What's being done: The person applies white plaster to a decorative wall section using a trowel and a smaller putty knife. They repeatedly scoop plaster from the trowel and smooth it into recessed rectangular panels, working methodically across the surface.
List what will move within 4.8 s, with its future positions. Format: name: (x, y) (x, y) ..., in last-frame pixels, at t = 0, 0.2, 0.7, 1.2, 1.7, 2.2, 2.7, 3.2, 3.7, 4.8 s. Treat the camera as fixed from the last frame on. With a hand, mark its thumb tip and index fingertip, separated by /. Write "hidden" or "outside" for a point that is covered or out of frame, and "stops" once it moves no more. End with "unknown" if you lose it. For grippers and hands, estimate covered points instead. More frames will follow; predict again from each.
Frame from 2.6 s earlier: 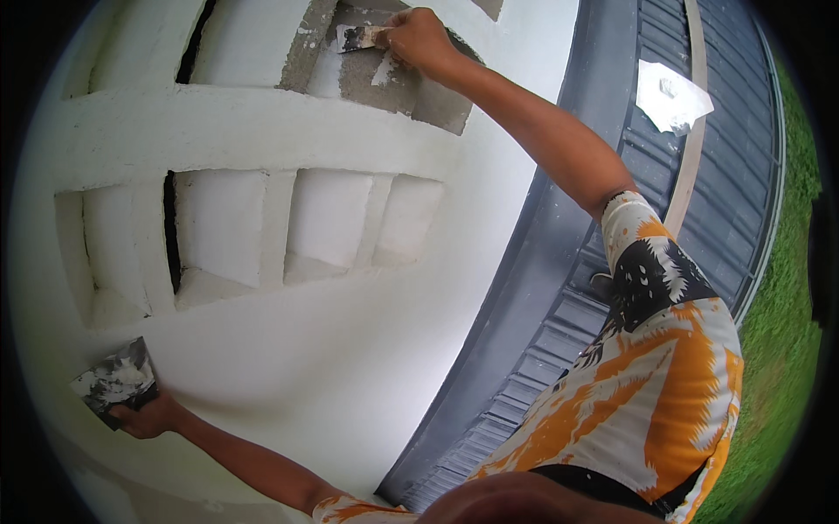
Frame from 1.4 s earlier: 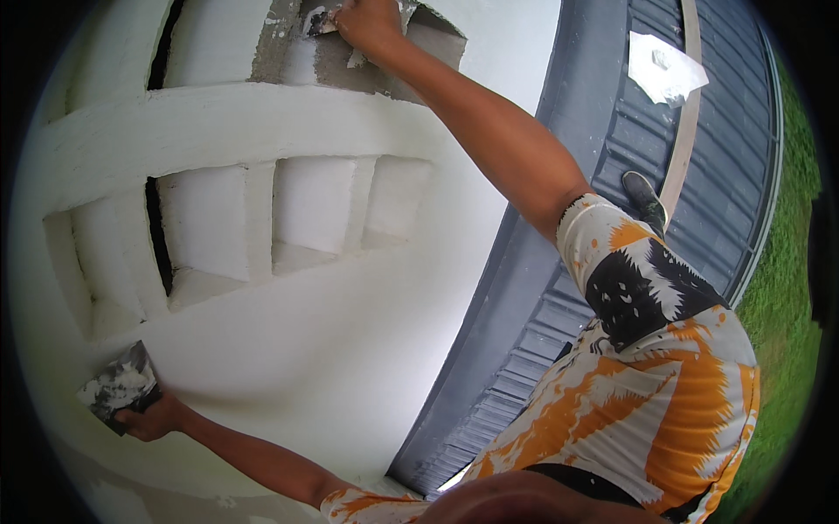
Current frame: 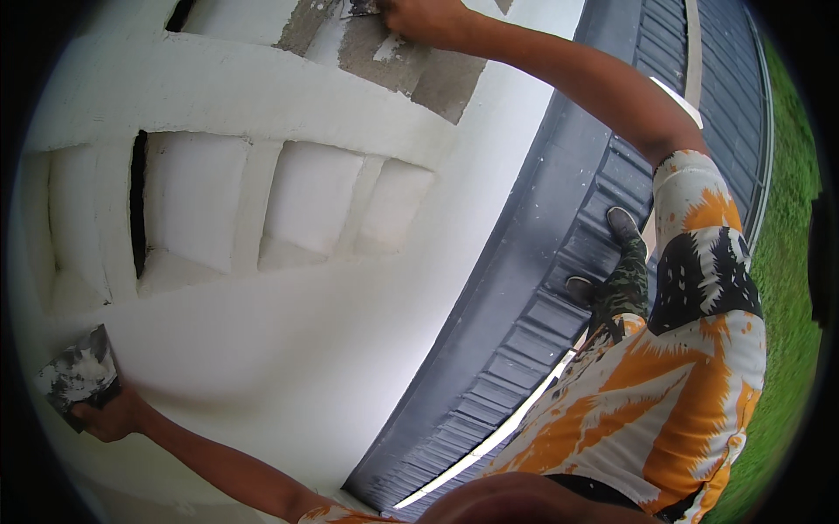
wide metal trowel with black grip: (81, 376) (79, 377) (83, 378) (82, 381) (76, 376) (81, 381) (80, 375) (83, 378) (84, 378) (287, 277)
small putty knife: (364, 8) (365, 1) (367, 8) (351, 6) outside (345, 28) outside (346, 28) (354, 5) (365, 88)
left hand: (76, 389)/(72, 390) (78, 389)/(75, 394) (83, 382)/(79, 394) (75, 407)/(74, 392) (78, 386)/(75, 392) (80, 390)/(74, 395) (74, 405)/(72, 387) (79, 406)/(79, 391) (81, 400)/(79, 390) (256, 295)/(253, 268)
right hand: (386, 17)/(380, 5) (382, 15)/(376, 4) (385, 10)/(378, 1) (379, 22)/(375, 14) (361, 14)/(360, 3) (369, 32)/(347, 24) (370, 12)/(366, 5) (373, 38)/(348, 22) (376, 15)/(364, 6) (404, 69)/(362, 81)

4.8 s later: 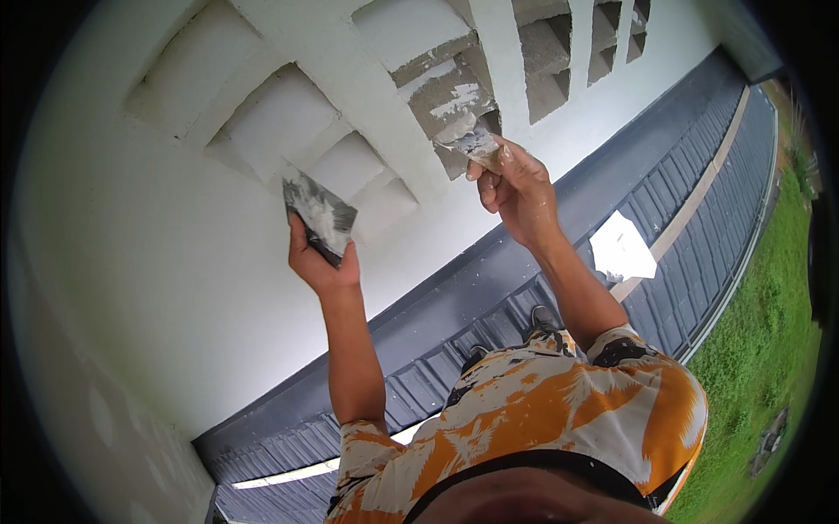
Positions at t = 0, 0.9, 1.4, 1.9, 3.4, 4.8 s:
wide metal trowel with black grip: (319, 215) (423, 183) (438, 249) (475, 350) (384, 371) (378, 357)
small putty knife: (477, 144) (502, 166) (509, 137) (474, 90) (460, 63) (465, 55)
left hand: (287, 213)/(294, 193) (393, 177)/(398, 174) (411, 253)/(411, 241) (459, 354)/(463, 348) (371, 366)/(379, 362) (362, 352)/(369, 347)
right hand: (504, 151)/(477, 138) (539, 183)/(509, 170) (527, 138)/(516, 141) (491, 101)/(485, 98) (463, 78)/(459, 79) (468, 69)/(465, 73)

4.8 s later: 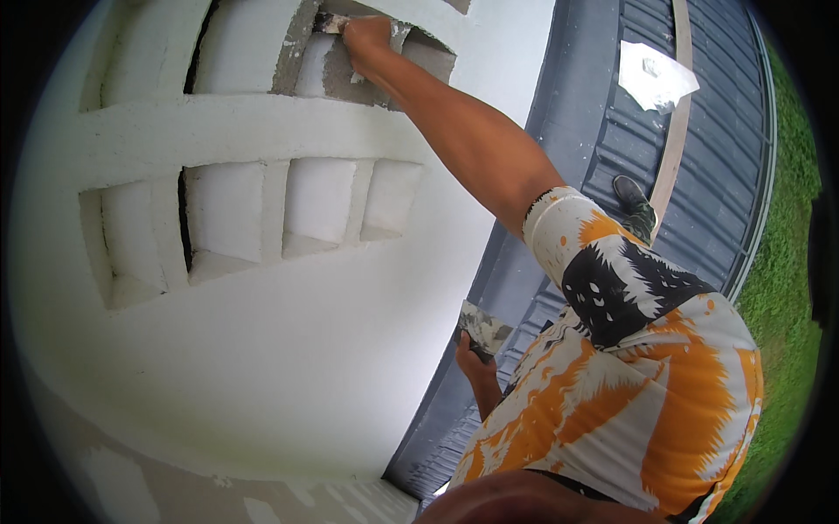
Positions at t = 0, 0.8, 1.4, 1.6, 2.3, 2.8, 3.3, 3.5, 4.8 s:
wide metal trowel with black grip: (482, 330) (484, 331) (485, 328) (488, 324) (479, 306) (481, 294) (480, 298) (480, 298) (480, 288)
small putty knife: (332, 24) (328, 28) (332, 27) (329, 33) (306, 59) (311, 66) (304, 66) (303, 64) (326, 63)
left hand: (464, 335)/(470, 326) (465, 334)/(470, 325) (465, 333)/(470, 323) (468, 329)/(473, 320) (462, 314)/(470, 304) (459, 300)/(471, 292) (463, 305)/(472, 300) (461, 305)/(470, 299) (462, 301)/(468, 291)
right hand: (347, 30)/(349, 35) (345, 30)/(348, 34) (347, 32)/(347, 36) (342, 36)/(341, 38) (313, 66)/(319, 71) (324, 72)/(325, 78) (319, 71)/(320, 76) (319, 69)/(322, 75) (338, 66)/(338, 70)

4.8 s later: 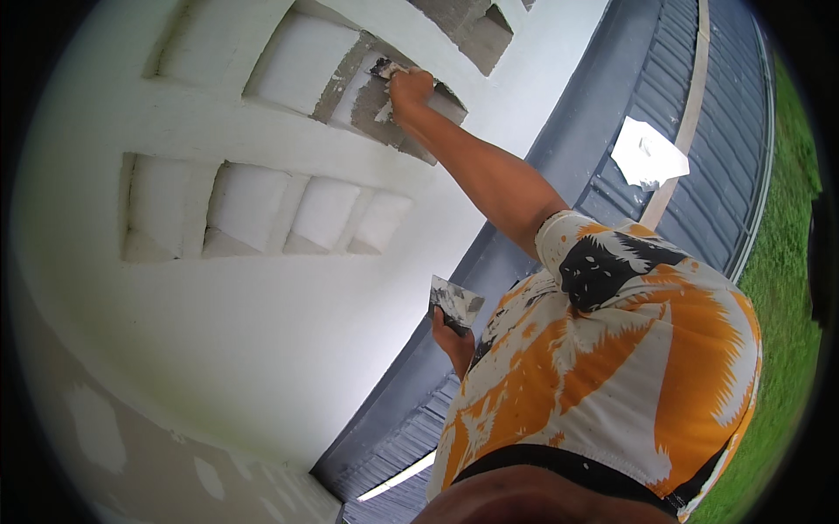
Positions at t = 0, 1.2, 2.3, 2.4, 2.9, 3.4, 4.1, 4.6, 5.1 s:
wide metal trowel with black grip: (455, 303) (456, 301) (453, 299) (450, 301) (451, 293) (412, 269) (393, 256) (371, 268) (376, 259)
small putty knife: (387, 69) (401, 83) (403, 57) (403, 66) (396, 54) (443, 201) (445, 247) (433, 236) (408, 237)
left hand: (437, 310)/(444, 303) (438, 308)/(441, 295) (434, 311)/(435, 296) (433, 311)/(434, 297) (432, 305)/(434, 290) (386, 276)/(385, 262) (370, 257)/(371, 253) (351, 274)/(352, 271) (354, 269)/(355, 267)
right hand: (396, 75)/(393, 79) (407, 82)/(408, 77) (426, 66)/(404, 55) (427, 69)/(404, 58) (422, 66)/(401, 56) (469, 197)/(447, 198) (475, 226)/(444, 244) (465, 213)/(435, 229) (447, 213)/(418, 227)

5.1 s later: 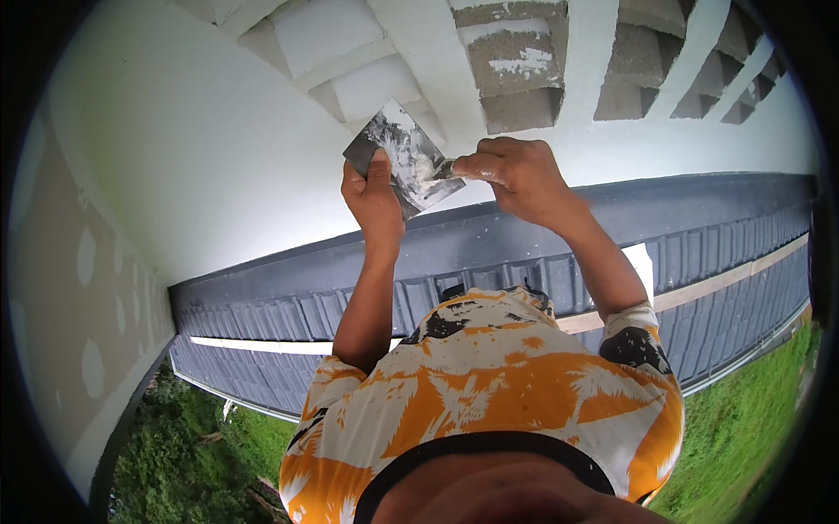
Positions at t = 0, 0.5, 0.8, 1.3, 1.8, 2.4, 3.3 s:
wide metal trowel with black grip: (401, 160) (247, 90) (127, 35) (132, 37) (135, 28) stops
small putty knife: (447, 169) (502, 62) (499, 86) (500, 50) (496, 102) (491, 88) (502, 98)
left hand: (374, 152)/(377, 151) (201, 103)/(208, 86) (96, 59)/(105, 39) (101, 67)/(103, 46) (103, 61)/(103, 38) (107, 58)/(105, 43) (109, 50)/(109, 35)
right hand: (494, 181)/(464, 170) (520, 83)/(507, 64) (508, 104)/(497, 82) (515, 74)/(495, 54) (515, 122)/(499, 101) (505, 113)/(494, 90) (522, 114)/(505, 93)

